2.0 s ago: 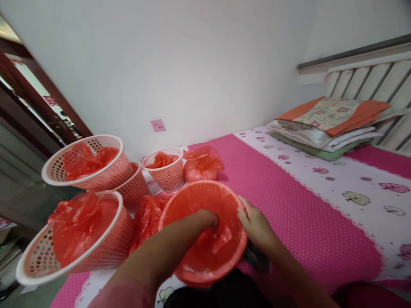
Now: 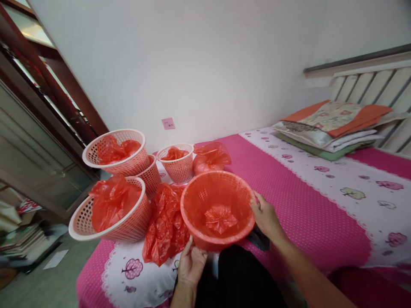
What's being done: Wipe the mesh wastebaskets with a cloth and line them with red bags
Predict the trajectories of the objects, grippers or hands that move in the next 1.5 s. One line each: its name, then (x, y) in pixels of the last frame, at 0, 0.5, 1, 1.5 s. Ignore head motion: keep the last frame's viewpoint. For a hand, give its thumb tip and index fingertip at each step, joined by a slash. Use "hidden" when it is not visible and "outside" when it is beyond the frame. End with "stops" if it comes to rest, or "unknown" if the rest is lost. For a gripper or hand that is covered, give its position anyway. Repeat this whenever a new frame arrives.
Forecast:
left hand: (195, 237)/(195, 234) (194, 236)/(194, 234) (191, 230)/(190, 227) (182, 243)/(177, 237)

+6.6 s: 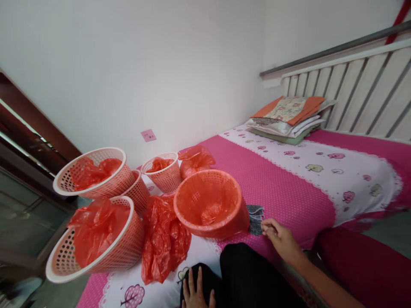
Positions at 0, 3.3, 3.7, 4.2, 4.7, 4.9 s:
pink mesh wastebasket: (211, 206) (211, 206) (209, 204) (200, 204) (205, 208) (207, 206)
red plastic liner bag: (209, 205) (209, 205) (208, 203) (198, 201) (202, 203) (205, 202)
left hand: (205, 290)/(199, 269) (213, 254)/(212, 241) (225, 223)/(221, 222) (208, 213)/(208, 220) (207, 209)/(208, 223) (212, 207)/(213, 222)
right hand: (263, 227)/(261, 226) (246, 268)/(236, 261) (250, 262)/(240, 256) (250, 261)/(240, 255) (249, 255)/(242, 253) (246, 229)/(242, 231)

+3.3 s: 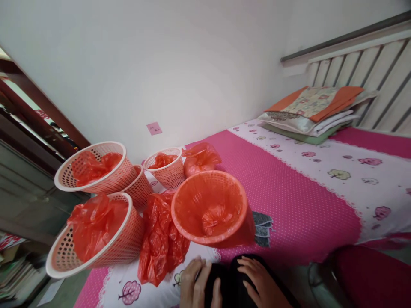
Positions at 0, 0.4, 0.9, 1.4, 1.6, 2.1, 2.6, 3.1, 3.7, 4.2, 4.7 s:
pink mesh wastebasket: (213, 210) (210, 209) (200, 207) (206, 214) (208, 212) (207, 210) (207, 210) (207, 215) (206, 223) (207, 222) (207, 217)
red plastic liner bag: (213, 210) (210, 208) (199, 205) (203, 208) (205, 207) (213, 207) (209, 207) (206, 210) (211, 220) stops
left hand: (209, 270)/(210, 255) (226, 234)/(222, 231) (208, 221)/(207, 229) (206, 217)/(207, 232) (212, 216)/(212, 233) (215, 208)/(210, 224) (211, 208)/(205, 224) (208, 218)/(204, 234) (213, 240)/(215, 256) (215, 245)/(221, 254) (211, 247)/(217, 257)
right hand: (247, 281)/(236, 271) (251, 275)/(241, 266) (252, 274)/(241, 265) (251, 269)/(243, 264) (250, 243)/(245, 242) (232, 218)/(227, 215) (234, 231)/(229, 232) (232, 236)/(232, 239) (239, 212)/(240, 209) (243, 213)/(239, 210) (232, 223)/(230, 224)

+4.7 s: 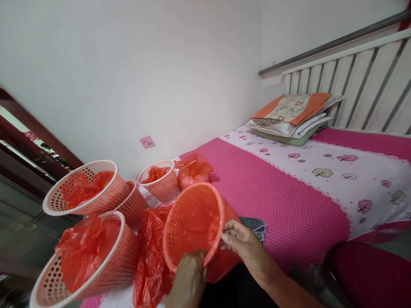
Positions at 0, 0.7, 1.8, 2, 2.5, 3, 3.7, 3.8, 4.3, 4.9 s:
left hand: (205, 260)/(212, 269) (197, 278)/(206, 278) (214, 246)/(212, 239) (207, 240)/(208, 237) (205, 241)/(206, 235) (204, 238)/(207, 240) (202, 237)/(206, 242) (202, 237)/(207, 242) (200, 259)/(206, 253) (219, 273)/(224, 267)
right hand: (221, 232)/(221, 233) (230, 217)/(235, 219) (213, 248)/(209, 251) (234, 221)/(227, 220) (235, 219)/(231, 224) (231, 229)/(232, 232) (230, 234)/(229, 241) (236, 226)/(230, 236) (234, 226)/(234, 230) (219, 244)/(223, 243)

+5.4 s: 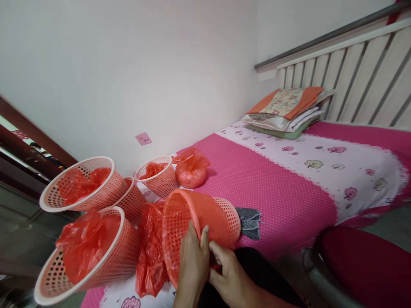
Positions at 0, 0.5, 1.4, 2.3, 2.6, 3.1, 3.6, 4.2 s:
pink mesh wastebasket: (200, 228) (201, 230) (202, 229) (202, 232) (204, 235) stops
red plastic liner bag: (201, 224) (205, 228) (207, 227) (205, 229) (204, 231) (204, 232) (207, 235) (210, 231)
left hand: (205, 224)/(195, 219) (200, 226)/(201, 228) (204, 229)/(202, 227) (235, 252)/(237, 253) (205, 228)/(194, 215) (208, 227)/(210, 233) (209, 228)/(208, 232) (215, 231)/(217, 239)
right hand: (202, 268)/(200, 261) (235, 224)/(227, 234) (239, 212)/(235, 214) (219, 240)/(222, 243) (213, 252)/(214, 255) (214, 273)/(208, 270) (237, 221)/(230, 229) (239, 214)/(235, 219)

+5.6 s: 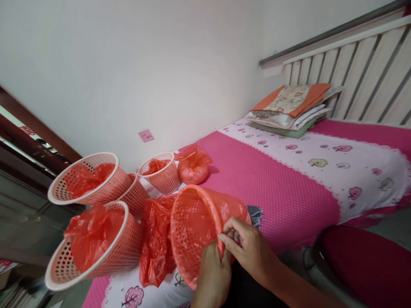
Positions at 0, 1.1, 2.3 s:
pink mesh wastebasket: (207, 229) (207, 224) (200, 224)
red plastic liner bag: (209, 226) (202, 226) (201, 223)
left hand: (229, 239)/(236, 247) (196, 213)/(197, 221) (202, 216)/(204, 218)
right hand: (219, 236)/(225, 241) (221, 233)/(225, 240) (220, 220)/(220, 223)

